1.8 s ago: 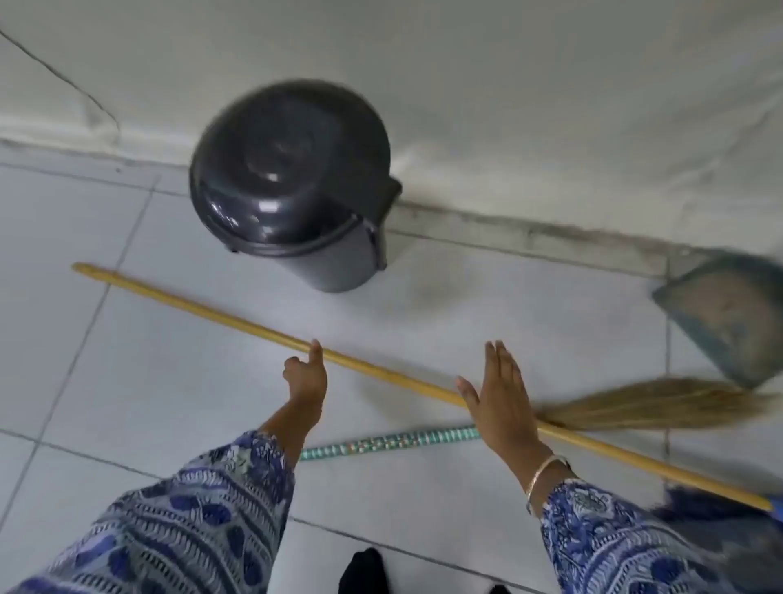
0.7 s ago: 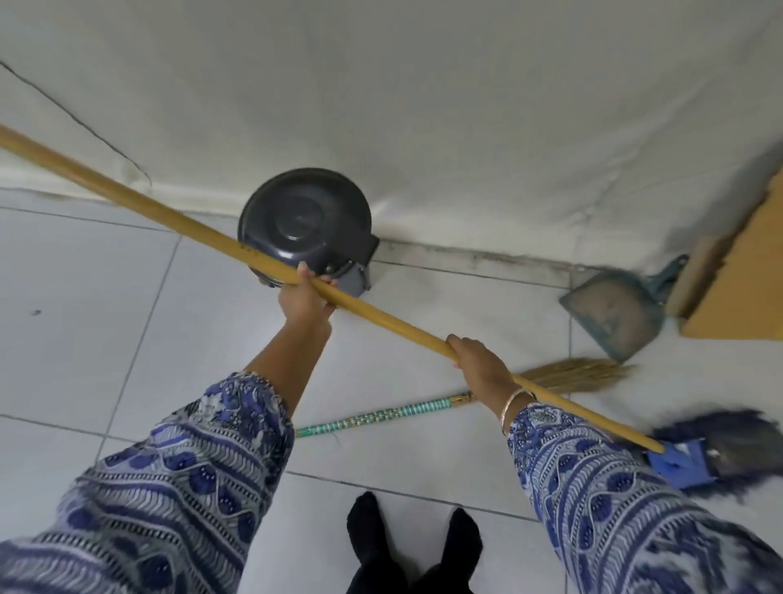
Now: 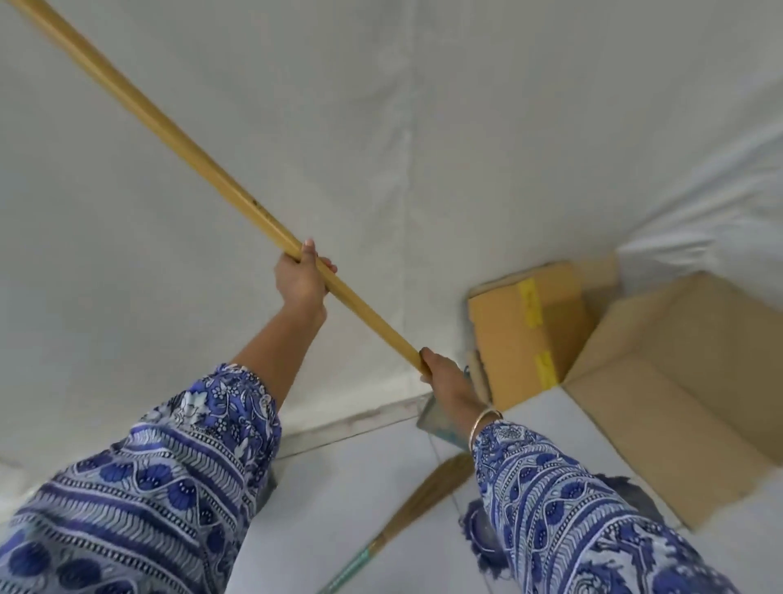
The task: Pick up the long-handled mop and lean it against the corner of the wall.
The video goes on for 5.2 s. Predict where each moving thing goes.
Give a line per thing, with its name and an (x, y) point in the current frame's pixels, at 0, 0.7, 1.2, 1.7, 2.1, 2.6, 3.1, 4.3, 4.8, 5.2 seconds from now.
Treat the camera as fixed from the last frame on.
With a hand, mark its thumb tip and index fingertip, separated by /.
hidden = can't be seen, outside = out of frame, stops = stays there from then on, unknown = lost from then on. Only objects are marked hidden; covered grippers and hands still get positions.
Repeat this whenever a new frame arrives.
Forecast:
yellow-handled mop with blue head: (398, 343) (703, 213) (733, 171) (714, 179) (704, 196) (682, 199) (676, 197) (675, 200) (663, 184) (667, 230)
left hand: (305, 241)/(317, 253) (756, 70)/(750, 90) (772, 51)/(775, 65) (738, 99)/(732, 109) (725, 125)/(731, 129) (700, 135)/(695, 140) (695, 136)/(689, 141) (692, 138)/(672, 142) (663, 144)/(639, 148) (558, 245)/(536, 253)
right hand: (416, 365)/(416, 375) (677, 275)/(671, 263) (701, 218)/(699, 214) (686, 225)/(682, 220) (676, 239)/(669, 234) (665, 239)/(657, 236) (662, 237)/(655, 235) (662, 237)/(656, 232) (674, 227)/(678, 230) (593, 247)/(594, 242)

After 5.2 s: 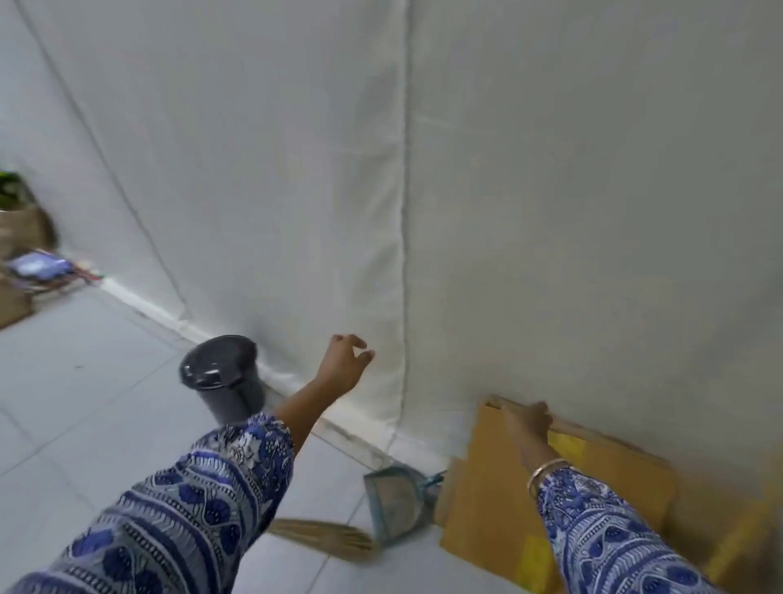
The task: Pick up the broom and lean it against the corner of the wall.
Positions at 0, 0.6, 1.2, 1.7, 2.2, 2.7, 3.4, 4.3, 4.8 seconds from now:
straw broom with green striped handle: (294, 529) (294, 529) (294, 529) (264, 544) (257, 467) (321, 386) outside outside outside
left hand: (372, 351)/(365, 348) (155, 387)/(152, 397) (178, 482)/(173, 494) (183, 500)/(182, 499) (178, 403)/(177, 408) (244, 269)/(249, 274) outside outside outside
right hand: (507, 411)/(531, 412) (261, 394)/(284, 390) (223, 492)/(234, 483) (228, 512)/(226, 509) (220, 433)/(218, 426) (264, 369)/(271, 352) outside outside outside

